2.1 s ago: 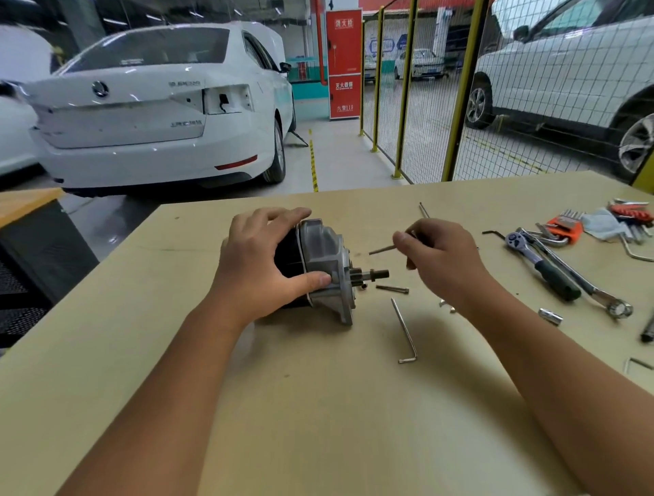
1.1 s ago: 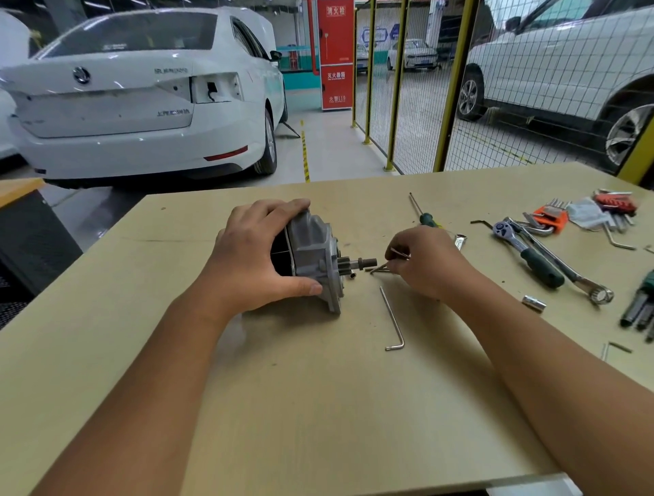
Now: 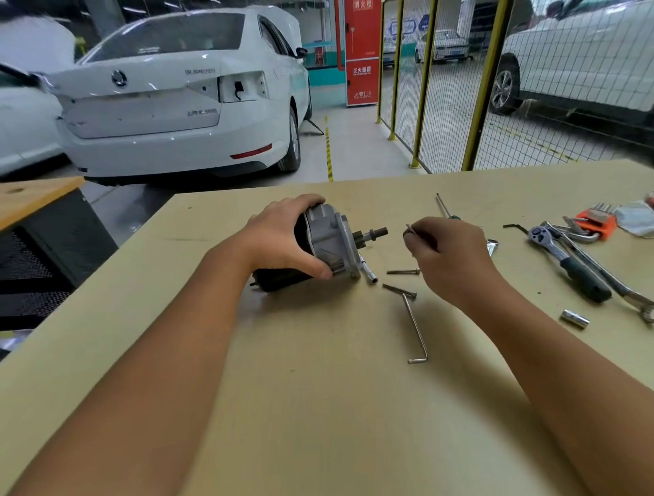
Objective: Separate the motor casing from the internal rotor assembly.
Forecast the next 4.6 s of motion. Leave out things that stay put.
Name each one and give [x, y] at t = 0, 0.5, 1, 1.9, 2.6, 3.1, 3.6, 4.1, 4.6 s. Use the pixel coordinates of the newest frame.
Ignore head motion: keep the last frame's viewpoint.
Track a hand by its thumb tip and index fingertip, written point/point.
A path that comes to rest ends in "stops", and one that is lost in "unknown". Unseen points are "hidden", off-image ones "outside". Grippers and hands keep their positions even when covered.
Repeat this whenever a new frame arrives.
starter motor with black body and grey housing: [315, 246] [321, 252] [312, 275] stops
silver L-shaped hex key: [413, 231] [392, 247] [370, 281] [364, 289] [368, 293] stops
left hand: [332, 275]/[325, 202] [345, 272]/[332, 231] [326, 305]/[331, 239] [328, 300]/[328, 241] stops
right hand: [411, 234]/[409, 247] [399, 251]/[393, 266] [363, 282]/[368, 291] [357, 290]/[366, 300] [360, 295]/[370, 305] [373, 293]/[381, 299] [363, 293]/[374, 304] stops

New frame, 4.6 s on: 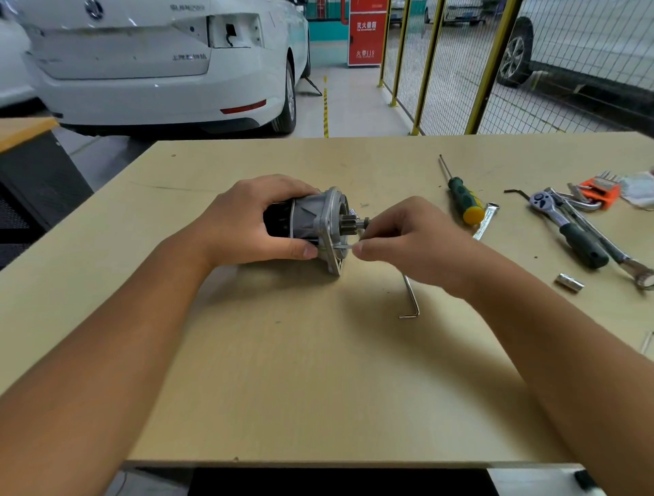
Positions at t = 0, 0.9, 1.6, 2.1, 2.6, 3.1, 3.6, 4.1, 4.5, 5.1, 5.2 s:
starter motor with black body and grey housing: [302, 225] [301, 225] [287, 214] [301, 226] [304, 235] stops
silver L-shaped hex key: [364, 248] [360, 243] [356, 211] [361, 230] [368, 245] stops
left hand: [317, 251]/[322, 194] [317, 250]/[323, 189] [292, 243]/[301, 186] [315, 254]/[313, 199] [323, 260]/[319, 207] [316, 247]/[322, 205] [318, 243]/[324, 201] [310, 250]/[326, 203] stops
right hand: [355, 246]/[366, 258] [350, 241]/[360, 251] [355, 210]/[358, 222] [353, 231]/[360, 242] [367, 246]/[381, 256] [357, 252]/[369, 262] [359, 249]/[365, 253] [357, 248]/[368, 258] [355, 247]/[363, 257] [362, 245]/[370, 253] [362, 247]/[369, 254]

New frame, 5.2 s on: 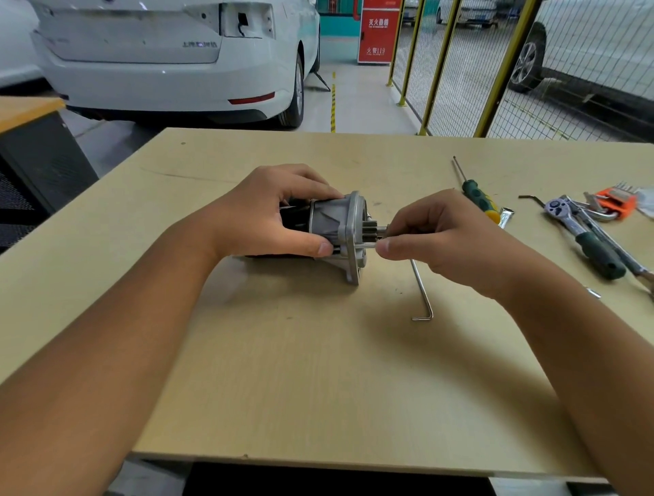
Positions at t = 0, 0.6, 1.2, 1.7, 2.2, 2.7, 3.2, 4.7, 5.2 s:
starter motor with black body and grey housing: [317, 230] [316, 229] [319, 228] [315, 237] [317, 233] [308, 224] [310, 214] stops
silver L-shaped hex key: [384, 244] [383, 245] [384, 246] [392, 242] [414, 242] [401, 222] [389, 217] [392, 212] [398, 209]
left hand: [327, 247]/[342, 199] [327, 246]/[341, 199] [331, 249]/[341, 201] [371, 244]/[370, 237] [368, 244]/[361, 245] [355, 228]/[350, 230] [326, 236]/[328, 175] [327, 242]/[325, 182] [365, 245]/[347, 164]
right hand: [379, 245]/[386, 253] [372, 246]/[381, 256] [370, 248]/[383, 259] [382, 248]/[392, 232] [427, 195]/[448, 255] [408, 200]/[438, 253] [402, 202]/[421, 227] [421, 182]/[403, 203] [429, 163]/[417, 219]

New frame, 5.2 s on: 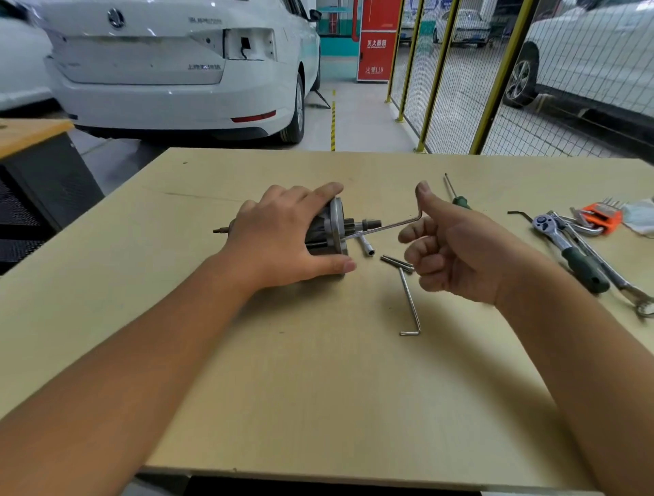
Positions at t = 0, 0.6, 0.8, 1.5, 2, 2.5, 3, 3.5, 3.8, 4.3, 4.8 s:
silver L-shaped hex key: [386, 227] [376, 234] [375, 242] [370, 237] [375, 232] [378, 237] [378, 239] [376, 247] [376, 245] [371, 236] [376, 238]
left hand: [355, 262]/[338, 184] [348, 258]/[337, 190] [346, 261]/[336, 191] [306, 269]/[314, 201] stops
right hand: [414, 184]/[404, 236] [407, 237]/[409, 256] [407, 253]/[405, 266] [396, 226]/[398, 245] [402, 222]/[405, 221] [407, 201]/[401, 228] [408, 213]/[414, 248] [400, 262]/[401, 270] [399, 261]/[401, 266] [399, 223]/[400, 245] [403, 236]/[404, 205]

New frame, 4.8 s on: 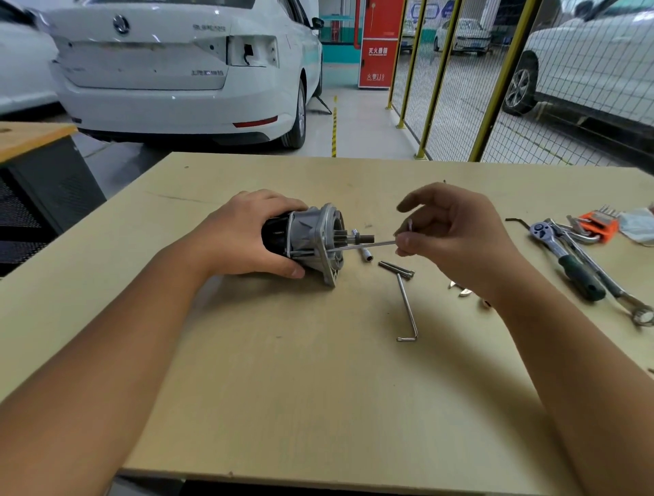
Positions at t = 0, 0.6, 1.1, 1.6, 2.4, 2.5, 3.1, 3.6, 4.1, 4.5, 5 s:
left hand: [303, 275]/[311, 209] [302, 276]/[310, 208] [300, 274]/[309, 207] [302, 275]/[309, 208] [303, 275]/[311, 208] [303, 276]/[311, 208] [353, 257]/[355, 248] [345, 254]/[347, 250] stops
right hand: [400, 243]/[401, 213] [401, 205]/[384, 233] [402, 217]/[396, 249] [407, 259]/[402, 270] [381, 234]/[398, 262] [382, 241]/[398, 263] [375, 245]/[377, 265] [391, 231]/[418, 281] [389, 237]/[415, 257] [393, 252]/[415, 250] [400, 215]/[407, 265]

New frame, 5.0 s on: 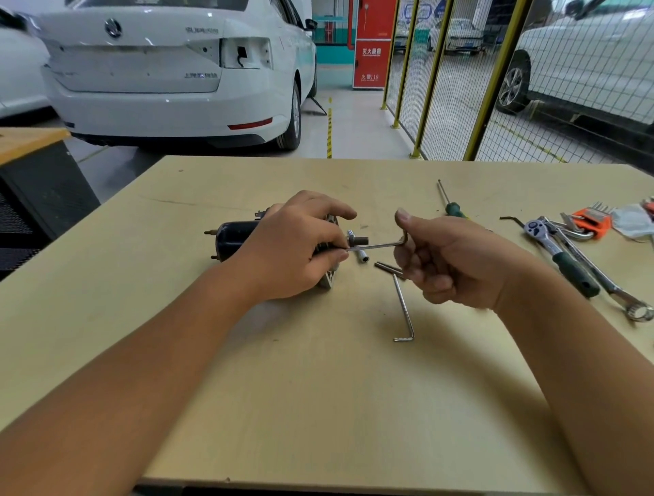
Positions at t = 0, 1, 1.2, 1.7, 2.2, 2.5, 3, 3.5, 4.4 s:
right hand: [394, 216]/[402, 265] [384, 230]/[419, 258] [384, 236]/[414, 256] [380, 249]/[408, 251] [387, 236]/[408, 260] [386, 269]/[404, 262] [387, 213]/[418, 266] [384, 246]/[401, 258] [383, 268]/[398, 266]

